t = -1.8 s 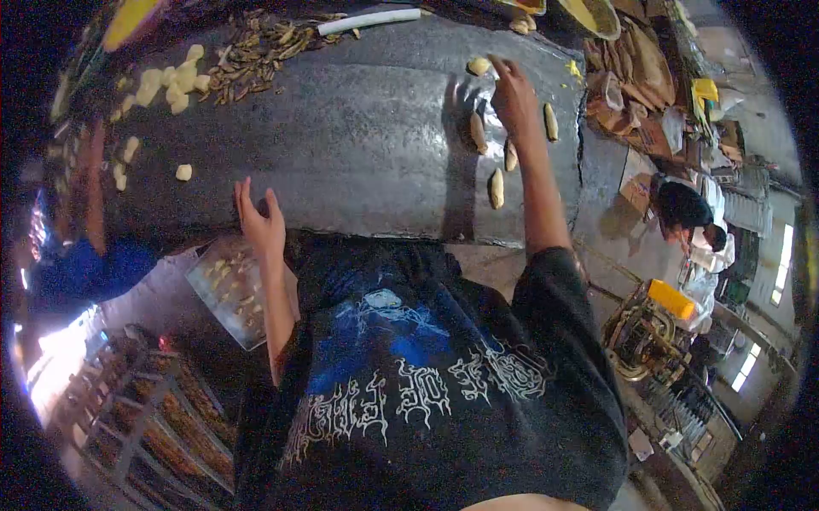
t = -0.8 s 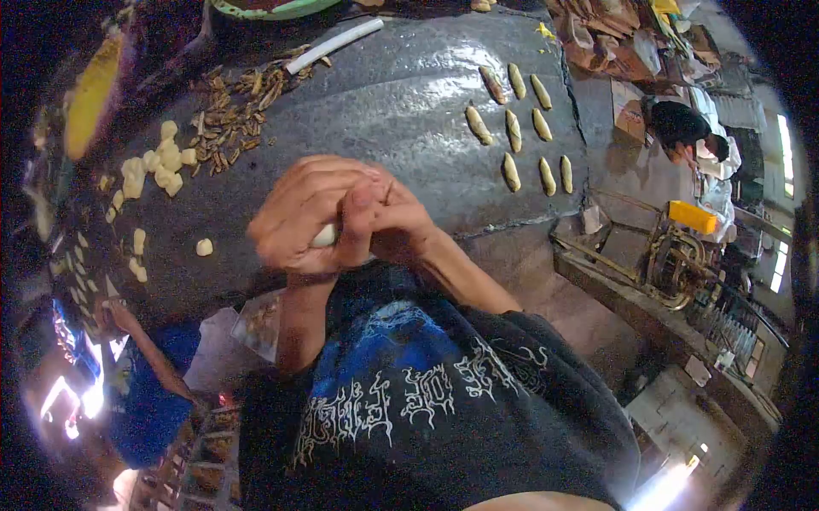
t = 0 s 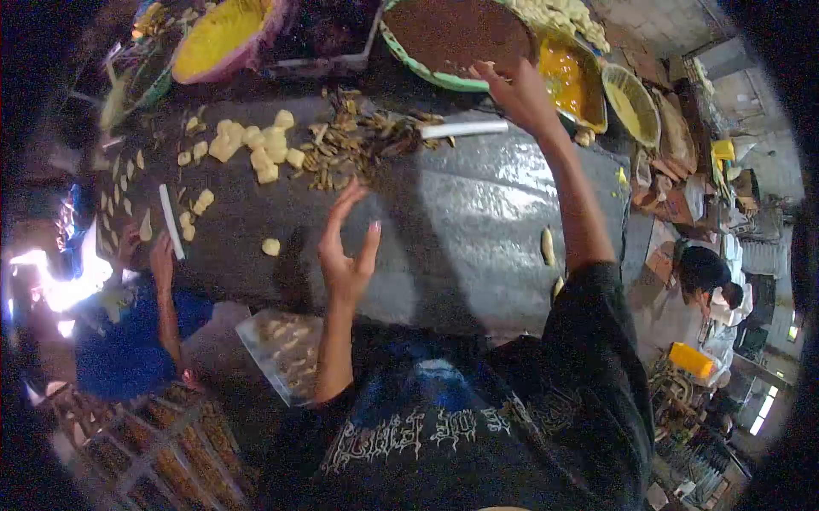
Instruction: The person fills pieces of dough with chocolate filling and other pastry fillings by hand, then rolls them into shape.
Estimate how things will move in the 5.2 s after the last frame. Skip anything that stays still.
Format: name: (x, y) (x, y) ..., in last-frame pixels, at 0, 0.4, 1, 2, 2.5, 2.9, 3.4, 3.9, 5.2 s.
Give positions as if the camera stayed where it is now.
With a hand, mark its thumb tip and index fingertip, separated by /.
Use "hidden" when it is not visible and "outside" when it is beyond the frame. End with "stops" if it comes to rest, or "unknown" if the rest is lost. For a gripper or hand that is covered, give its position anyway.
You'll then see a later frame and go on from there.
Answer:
pale dough piece: (481, 70) (478, 57) (453, 219) (246, 214) (279, 196) (284, 261) (259, 218) (288, 159) (497, 339)
brown banana slice: hidden hidden hidden hidden hidden hidden (315, 136) (247, 139) hidden
left hand: (377, 223)/(362, 195) (373, 200)/(376, 184) (420, 228)/(441, 212) (225, 229)/(231, 207) (246, 213)/(261, 178) (261, 279)/(268, 242) (231, 229)/(242, 200) (250, 167)/(268, 136) (497, 438)/(481, 321)
right hand: (478, 68)/(484, 73) (490, 46)/(475, 50) (481, 250)/(467, 248) (350, 165)/(340, 155) (361, 150)/(355, 154) (364, 157)/(359, 147) (320, 136)/(312, 130) (269, 140)/(259, 127) (526, 404)/(529, 425)

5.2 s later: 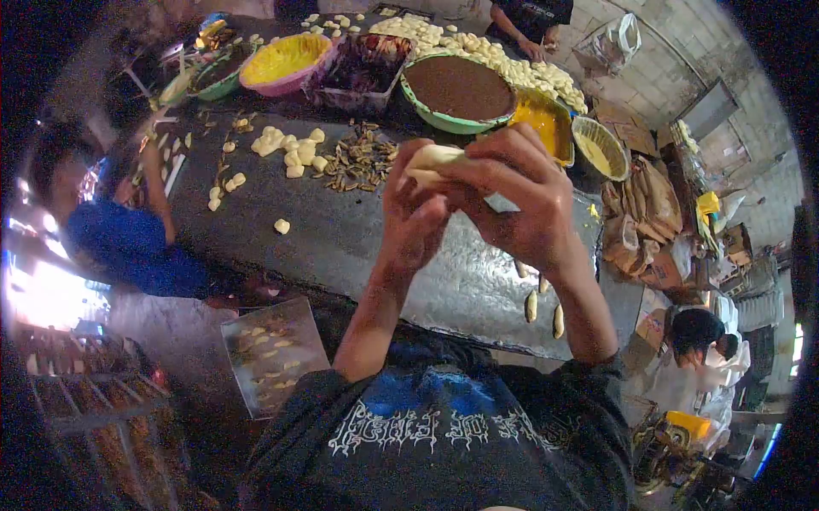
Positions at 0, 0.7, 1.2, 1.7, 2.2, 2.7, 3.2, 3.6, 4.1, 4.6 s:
pale dough piece: (435, 162) (401, 245) (411, 252) (408, 247) (408, 247) (408, 247) (407, 237) (406, 234) (415, 237) (418, 209)
white rolling pin: (454, 160) (454, 160) (454, 160) (448, 173) (407, 245) (423, 212) (431, 182) stops
left hand: (433, 206)/(423, 143) (401, 243)/(400, 235) (403, 233)/(403, 213) (379, 221)/(374, 209) (393, 231)/(390, 208) (409, 163)/(404, 141) (401, 245)/(403, 237) (400, 253)/(404, 239) (401, 247)/(404, 223) (408, 193)/(397, 175)
right hand: (459, 202)/(450, 168) (409, 237)/(413, 229) (421, 243)/(435, 235) (469, 190)/(465, 174) (419, 248)/(418, 228) (435, 176)/(456, 157) (414, 247)/(410, 234) (405, 261)/(406, 237) (399, 237)/(419, 219) (420, 204)/(430, 184)

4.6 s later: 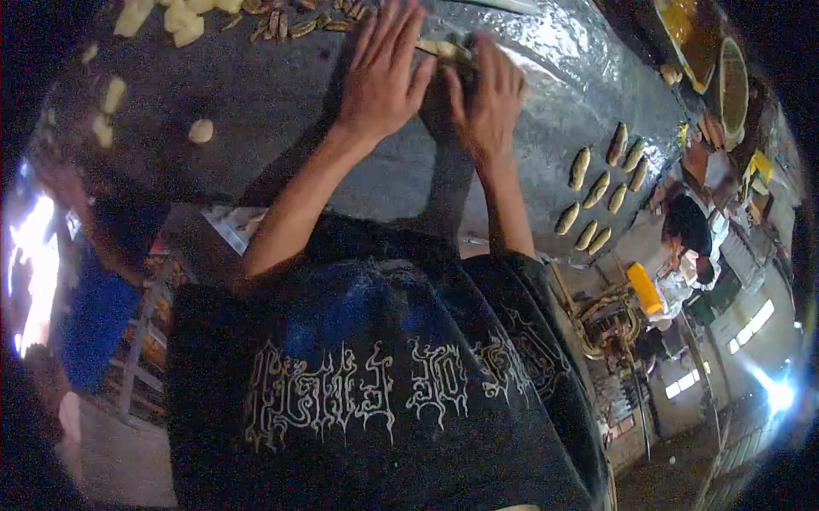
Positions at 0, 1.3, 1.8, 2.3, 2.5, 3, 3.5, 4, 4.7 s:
pale dough piece: (443, 50) (593, 119) stops
pale dough piece: hidden (173, 45) (170, 38) (285, 173) (379, 329) (503, 334) (518, 376) hidden outside
pale dough piece: hidden (181, 13) (181, 13) (249, 121) (239, 105) (233, 121) stops
left hand: (432, 55)/(408, 7) (206, 134)/(173, 130) (187, 143)/(161, 141) (223, 97)/(246, 96) (192, 102)/(217, 85) (482, 331)/(485, 311) (563, 386)/(557, 373) (323, 40)/outside (469, 33)/(495, 36)
right hand: (455, 70)/(482, 38) (358, 126)/(344, 105) (176, 56)/(163, 29) (292, 202)/(271, 169) (397, 326)/(349, 303) (501, 346)/(519, 341) (569, 366)/(530, 319) unknown

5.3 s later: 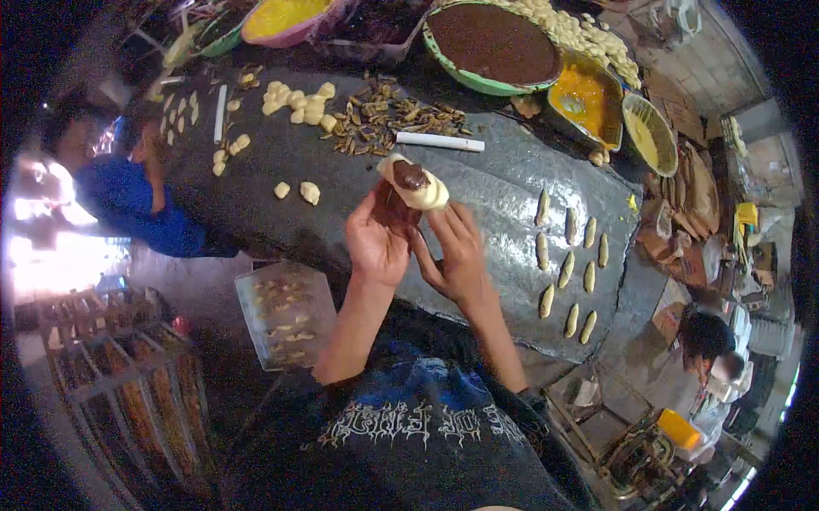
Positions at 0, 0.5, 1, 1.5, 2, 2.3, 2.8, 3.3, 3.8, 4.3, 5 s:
pale dough piece: (415, 183) (269, 148) (279, 111) (344, 86) (506, 237) (557, 310) (539, 291) (470, 185) (439, 234) (434, 213) (421, 203)
white rolling pin: (440, 141) (440, 141) (440, 141) (440, 141) (440, 141) (440, 141) (440, 141) (440, 141) (440, 141) (440, 141) (426, 209)
brown banana slice: hidden hidden (370, 89) (343, 65) (530, 202) (556, 260) (548, 223) hidden hidden hidden hidden
left hand: (369, 194)/(387, 172) (265, 163)/(271, 149) (274, 134)/(285, 117) (366, 96)/(383, 85) (501, 226)/(516, 183) (535, 281)/(555, 233) (496, 245)/(528, 213) (501, 188)/(508, 159) (437, 233)/(435, 220) (428, 227)/(432, 218) (397, 199)/(390, 177)
right hand: (415, 233)/(420, 205) (393, 128)/(387, 112) (373, 93)/(372, 86) (357, 77)/(343, 64) (572, 236)/(593, 204) (594, 292)/(596, 286) (567, 307)/(555, 296) (512, 175)/(513, 152) (453, 234)/(455, 227) (462, 230)/(470, 231) (466, 229)/(459, 210)

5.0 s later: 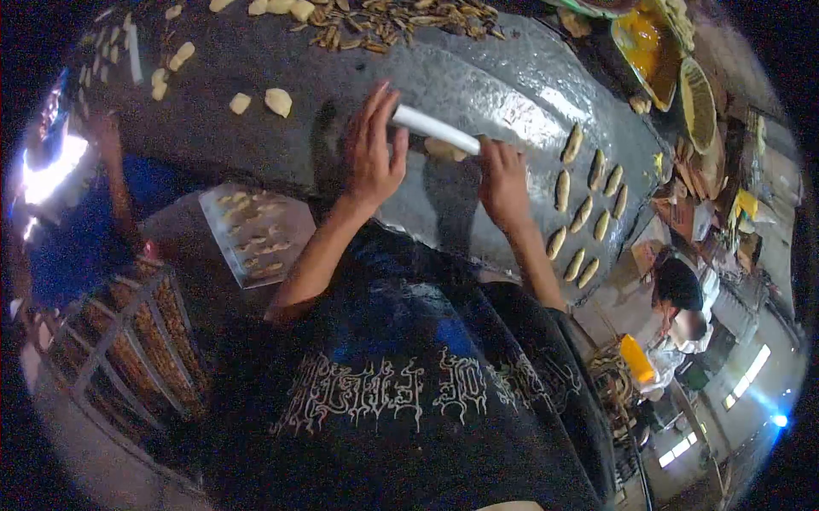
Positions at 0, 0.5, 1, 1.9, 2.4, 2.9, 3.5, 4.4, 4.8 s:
pale dough piece: (444, 149) (444, 149) (444, 149) (470, 123) (480, 98) (615, 103) (549, 121) stops
pale dough piece: (278, 101) (278, 101) (278, 101) (278, 101) (278, 101) (278, 101) (278, 101) (360, 110) (490, 257)
white rolling pin: (438, 129) (445, 138) (465, 79) (489, 21) stops
left hand: (405, 125)/(397, 92) (428, 127)/(424, 91) (439, 76)/(447, 44) (452, 142)/(457, 104) (459, 95)/(458, 58) (425, 158)/(418, 128) (305, 95)/(303, 76) (328, 115)/(323, 98) (537, 324)/(538, 296)
right hand: (487, 162)/(482, 137) (465, 143)/(484, 111) (500, 91)/(524, 63) (440, 148)/(468, 117) (469, 120)/(491, 92) (610, 123)/(608, 119) (508, 137)/(528, 130) (338, 120)/(343, 98) (487, 263)/(474, 240)

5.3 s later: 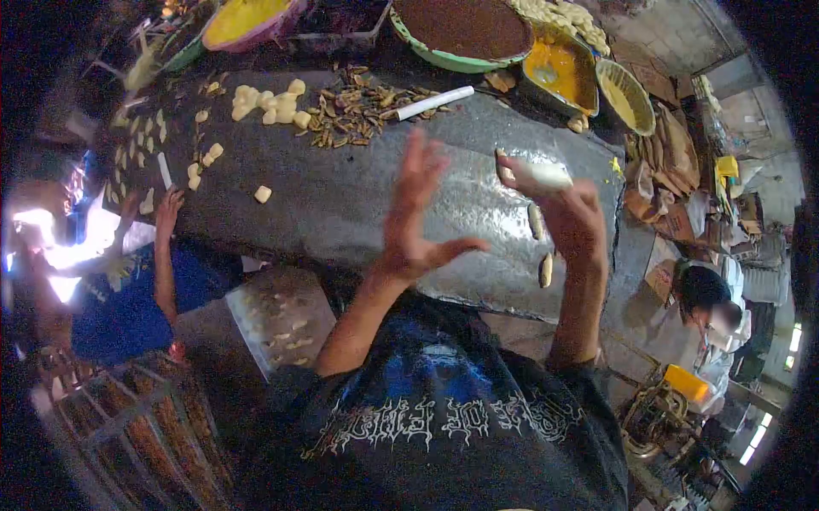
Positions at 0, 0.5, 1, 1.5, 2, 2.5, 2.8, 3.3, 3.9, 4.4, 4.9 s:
pale dough piece: (543, 175) (461, 46) (483, 49) (488, 47) (356, 132) (254, 115) (247, 128) (264, 147) (408, 152) (497, 164) (441, 110)
brown banana slice: hidden hidden hidden hidden hidden hidden hidden (308, 87) (403, 163) (518, 192) hidden
left hand: (486, 233)/(454, 154) (325, 143)/(320, 125) (369, 146)/(371, 134) (408, 199)/(409, 187) (326, 133)/(341, 136) (229, 116)/(239, 100) (222, 125)/(232, 111) (230, 153)/(242, 130) (359, 178)/(397, 131) (468, 236)/(504, 166) (455, 120)/(446, 101)
right hand: (554, 179)/(518, 175) (452, 41)/(463, 41) (481, 30)/(474, 43) (491, 35)/(480, 44) (352, 130)/(340, 143) (309, 91)/(310, 93) (327, 95)/(328, 89) (310, 93)/(316, 87) (460, 190)/(427, 150) (560, 252)/(556, 236) (464, 115)/(461, 85)

